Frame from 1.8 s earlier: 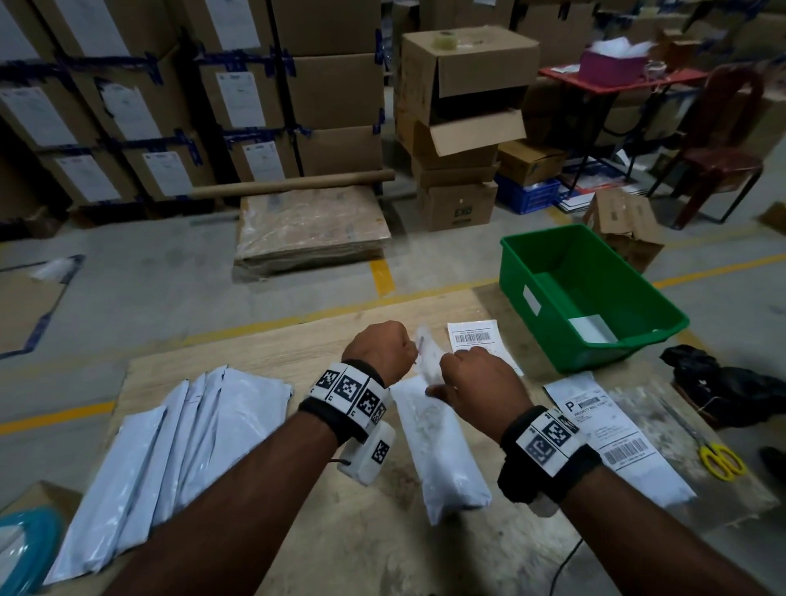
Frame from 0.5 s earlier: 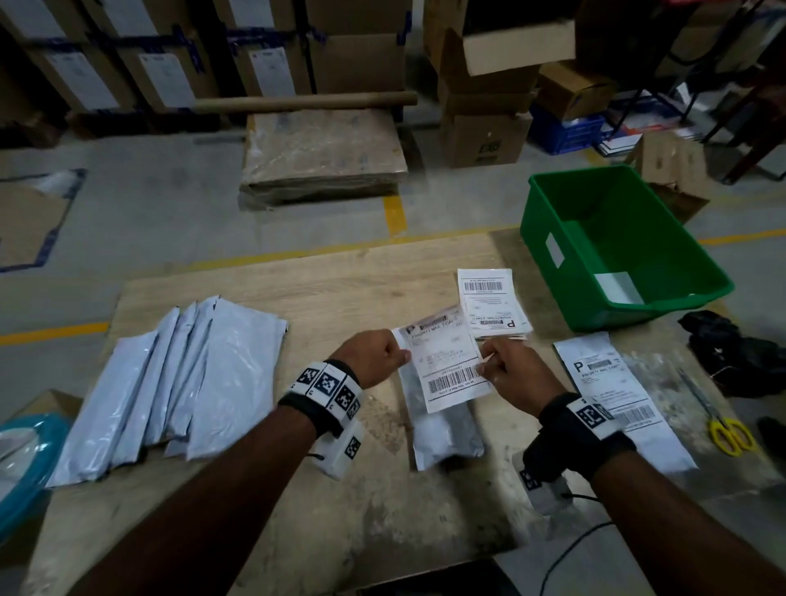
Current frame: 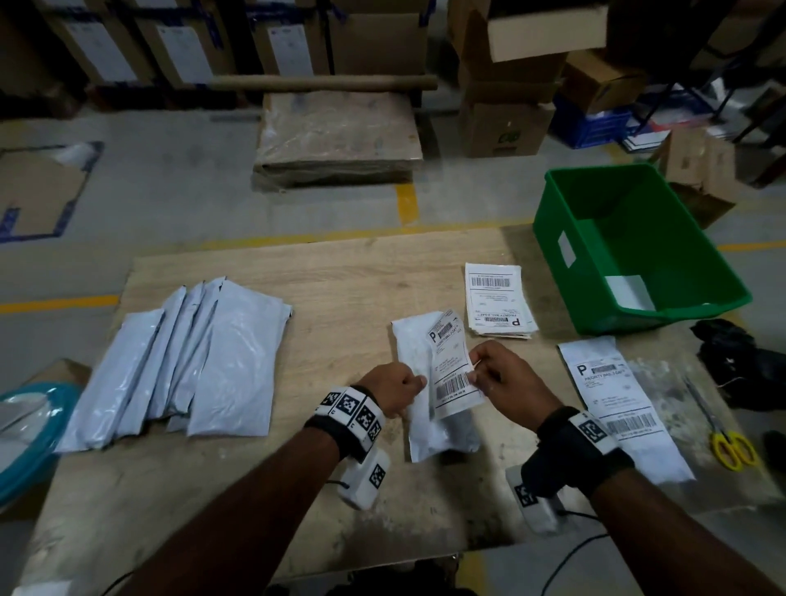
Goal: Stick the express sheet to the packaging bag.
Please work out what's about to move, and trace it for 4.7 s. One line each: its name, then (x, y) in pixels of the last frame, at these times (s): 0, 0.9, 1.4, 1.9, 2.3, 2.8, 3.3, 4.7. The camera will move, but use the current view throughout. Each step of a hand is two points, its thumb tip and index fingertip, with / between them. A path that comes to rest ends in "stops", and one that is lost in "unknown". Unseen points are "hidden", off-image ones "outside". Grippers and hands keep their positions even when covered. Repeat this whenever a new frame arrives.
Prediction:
printed shipping label: (452, 365) (437, 371) (437, 371) (434, 371) stops
left hand: (423, 375)/(410, 397) (411, 383)/(404, 391) (411, 382)/(405, 389) (409, 383)/(404, 384) (410, 383)/(404, 382) (407, 384)/(400, 383) (409, 387)/(398, 380) (409, 348)/(403, 324)
right hand: (470, 375)/(473, 368) (468, 387)/(472, 383) (468, 387)/(472, 383) (465, 385)/(468, 380) (464, 386)/(468, 381) (462, 390)/(464, 383) (482, 390)/(469, 376) (461, 344)/(449, 318)

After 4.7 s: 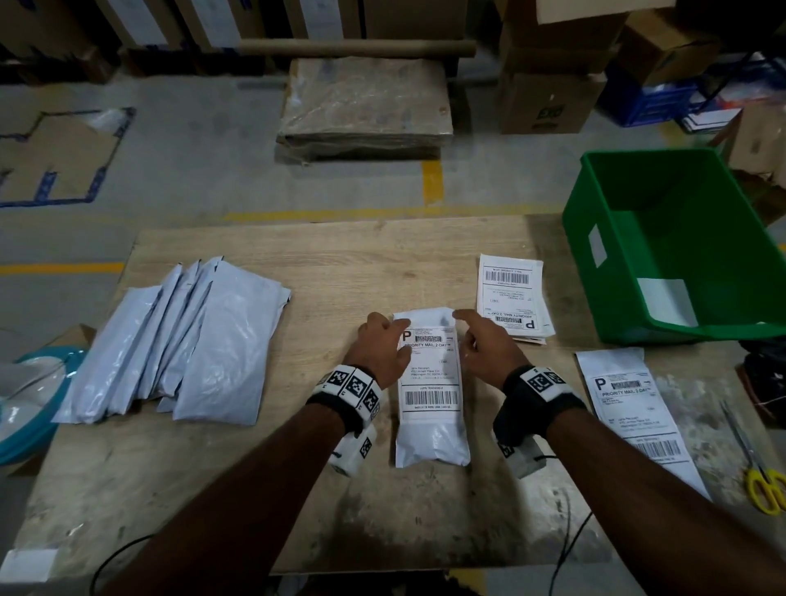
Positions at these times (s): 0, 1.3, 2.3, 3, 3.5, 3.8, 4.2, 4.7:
left hand: (407, 345)/(404, 318) (406, 369)/(404, 357) (401, 417)/(401, 419) (400, 416)/(399, 398) (404, 397)/(403, 389) (411, 396)/(404, 400) (416, 373)/(406, 336) (401, 373)/(397, 371)
right hand: (464, 345)/(454, 316) (461, 368)/(447, 366) (483, 425)/(463, 408) (473, 424)/(454, 399) (459, 398)/(447, 375) (456, 382)/(444, 355) (450, 366)/(443, 337) (465, 385)/(465, 375)

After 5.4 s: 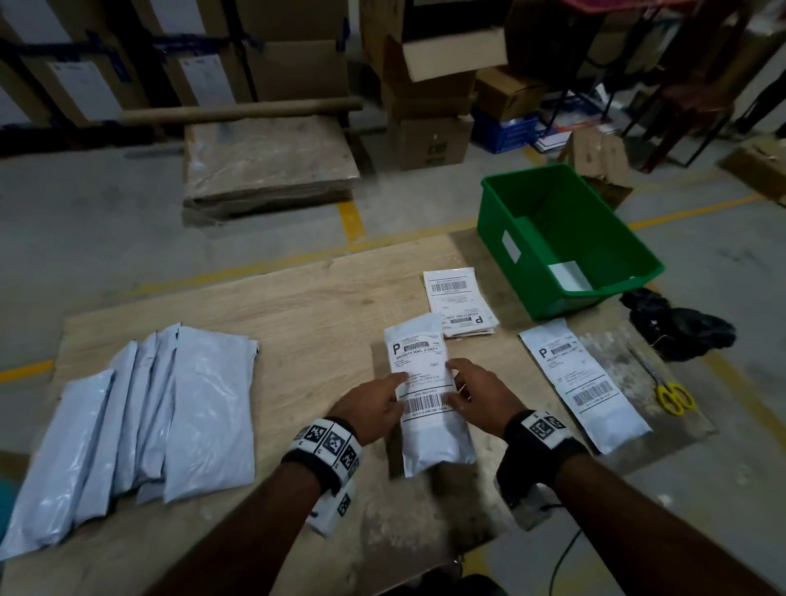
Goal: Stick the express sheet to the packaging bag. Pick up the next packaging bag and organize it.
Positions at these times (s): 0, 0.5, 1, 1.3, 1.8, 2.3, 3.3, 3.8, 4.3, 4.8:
white plastic mailer bag: (426, 393) (506, 379) (549, 389) (540, 394) (549, 390) (546, 365) stops
printed shipping label: (422, 379) (500, 367) (545, 378) (537, 382) (545, 376) (547, 362) stops
white plastic mailer bag: (210, 412) (210, 412) (210, 412) (210, 412) (210, 412) (210, 412) (217, 402) (220, 404) (219, 401) (231, 383)
left hand: (405, 401)/(410, 371) (493, 387)/(495, 390) (549, 387)/(545, 376) (545, 390)/(537, 365) (558, 394)/(548, 373) (490, 388)/(486, 376) (194, 416)/(171, 398) (184, 415)/(174, 414) (184, 409)/(178, 409) (203, 392)/(194, 394)
right hand: (445, 397)/(444, 365) (538, 380)/(533, 347) (594, 383)/(577, 357) (576, 400)/(562, 353) (586, 400)/(573, 355) (539, 380)/(534, 377) (254, 427)/(237, 414) (249, 425)/(234, 413) (252, 420)/(241, 413) (300, 403)/(291, 381)

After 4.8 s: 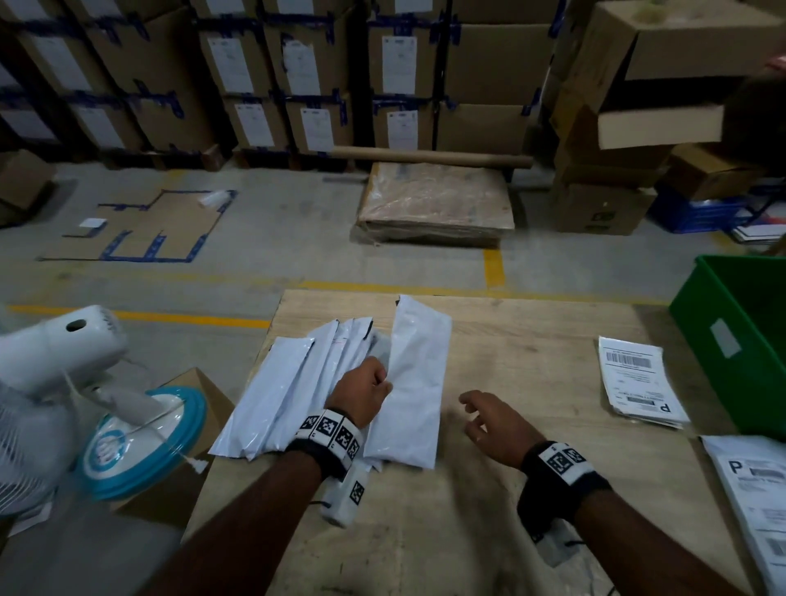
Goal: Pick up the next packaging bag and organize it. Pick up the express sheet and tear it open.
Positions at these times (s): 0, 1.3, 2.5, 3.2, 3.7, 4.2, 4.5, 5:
white plastic mailer bag: (411, 382) (622, 485) (602, 475) (614, 487) stops
left hand: (388, 382)/(383, 381) (598, 497)/(594, 446) (578, 483)/(570, 474) (600, 440)/(600, 438) (641, 419)/(627, 397) (628, 417)/(618, 391) (630, 418)/(620, 391) (643, 417)/(632, 389)
right hand: (465, 424)/(459, 400) (656, 505)/(641, 460) (628, 504)/(608, 464) (660, 447)/(648, 432) (700, 420)/(690, 405) (698, 415)/(682, 400) (695, 421)/(678, 402) (687, 415)/(674, 411)

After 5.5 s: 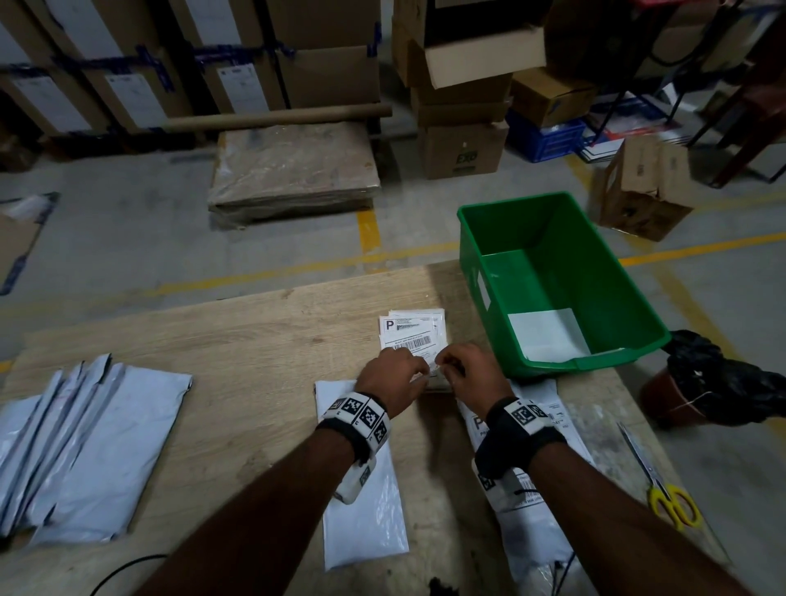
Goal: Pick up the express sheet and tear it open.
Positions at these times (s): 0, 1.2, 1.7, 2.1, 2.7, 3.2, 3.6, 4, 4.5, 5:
printed shipping label: (411, 339) (418, 347) (404, 342) (400, 323) (405, 388) (399, 383) (389, 390) (383, 392) (387, 406) (377, 392)
left hand: (427, 375)/(425, 368) (396, 337)/(391, 329) (405, 333)/(388, 343) (393, 342)/(380, 350) (377, 370)/(382, 369) (366, 376)/(372, 370) (353, 372)/(357, 371) (342, 372)/(343, 374) (357, 372)/(354, 377) (369, 376)/(367, 379)
right hand: (447, 369)/(438, 363) (445, 354)/(443, 354) (422, 365)/(403, 339) (410, 378)/(398, 348) (397, 383)/(384, 336) (386, 381)/(380, 357) (378, 384)/(369, 365) (368, 386)/(357, 369) (375, 387)/(363, 374) (375, 372)/(369, 379)

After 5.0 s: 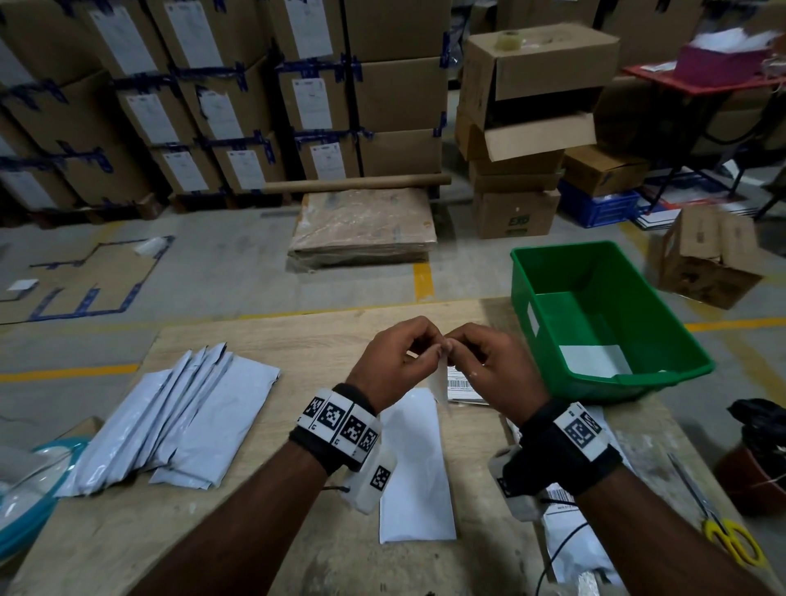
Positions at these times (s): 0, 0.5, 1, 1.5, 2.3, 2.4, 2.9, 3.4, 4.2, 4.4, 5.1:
printed shipping label: (443, 366) (446, 367) (447, 368) (449, 377) (448, 377) (448, 377) (450, 372) (457, 388) (453, 374) (451, 368) (439, 371)
left hand: (441, 346)/(440, 348) (441, 344)/(442, 344) (440, 342)/(440, 341) (438, 349)/(437, 345) (433, 349)/(432, 349) (433, 349)/(433, 349) (439, 349)/(434, 352) (440, 351)/(436, 353) (435, 345)/(427, 348) (427, 346)/(421, 352) (417, 352)/(429, 346)
right hand: (447, 341)/(441, 349) (453, 343)/(443, 345) (453, 350)/(439, 346) (454, 354)/(439, 347) (448, 357)/(433, 347) (449, 357)/(434, 348) (444, 348)/(434, 349) (448, 346)/(438, 353) (442, 350)/(439, 356) (447, 350)/(444, 358) (460, 360)/(441, 355)

